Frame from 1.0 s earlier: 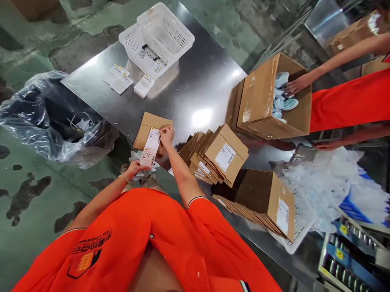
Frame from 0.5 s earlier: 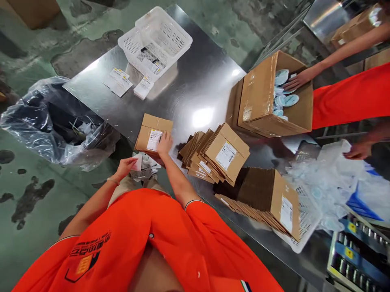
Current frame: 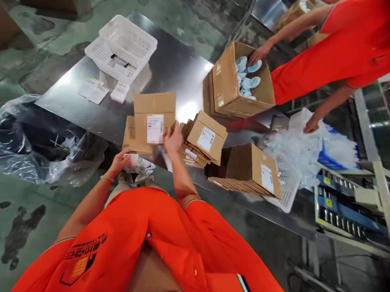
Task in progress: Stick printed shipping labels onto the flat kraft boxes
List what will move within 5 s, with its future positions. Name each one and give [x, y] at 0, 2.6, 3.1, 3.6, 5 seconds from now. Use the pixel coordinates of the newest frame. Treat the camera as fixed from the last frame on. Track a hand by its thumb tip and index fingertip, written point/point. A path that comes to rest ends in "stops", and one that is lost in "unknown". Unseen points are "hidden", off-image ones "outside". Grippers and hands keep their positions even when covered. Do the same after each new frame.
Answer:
strip of printed shipping labels: [132, 160] [129, 160] [129, 161] [132, 157] [128, 167]
flat kraft box: [155, 118] [212, 137] [212, 137] [212, 137] hidden
flat kraft box: [133, 136] [140, 134] [142, 132] [141, 126] [210, 137]
left hand: [135, 157]/[135, 154] [130, 151]/[128, 144] [132, 155]/[131, 146] [135, 151]/[134, 145] [126, 160]/[124, 155]
right hand: [172, 129]/[177, 122] [153, 140]/[153, 138] [141, 135]/[145, 127] [156, 130]/[159, 125] [128, 162]/[126, 157]

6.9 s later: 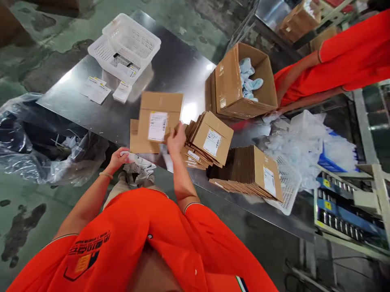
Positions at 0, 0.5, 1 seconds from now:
strip of printed shipping labels: [128, 157] [138, 163] [133, 167]
flat kraft box: [160, 118] [220, 139] [220, 139]
left hand: [133, 153]/[132, 150] [139, 161]/[138, 154] [134, 164]/[131, 156]
right hand: [166, 130]/[171, 124] [159, 157]/[159, 151] [132, 160]/[132, 158]

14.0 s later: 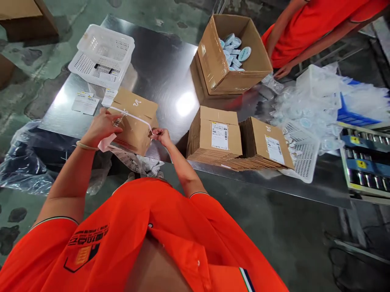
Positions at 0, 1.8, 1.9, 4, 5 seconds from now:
strip of printed shipping labels: [106, 144] hidden [86, 190] [110, 175] [116, 142]
bundle of flat kraft boxes: [132, 122] [98, 127] stops
white plastic strap: [133, 117] outside outside hidden hidden
right hand: [149, 136]/[154, 135] outside [34, 152]/[44, 157] [105, 166]/[104, 161] [115, 103]/[117, 100]

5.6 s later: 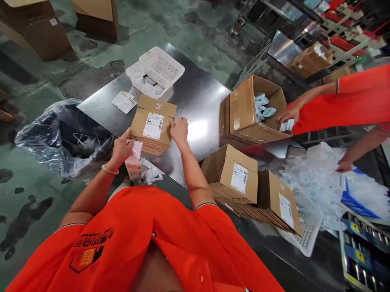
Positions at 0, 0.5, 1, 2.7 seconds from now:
strip of printed shipping labels: [134, 157] [145, 158] [134, 161] [135, 159]
flat kraft box: [154, 121] [193, 136] [184, 147] [184, 147]
left hand: [133, 141]/[131, 129] [147, 158]/[146, 153] [125, 143]/[124, 139] [132, 142]/[130, 133]
right hand: [169, 120]/[174, 118] [200, 146]/[197, 148] [139, 168]/[141, 167] [157, 122]/[164, 114]

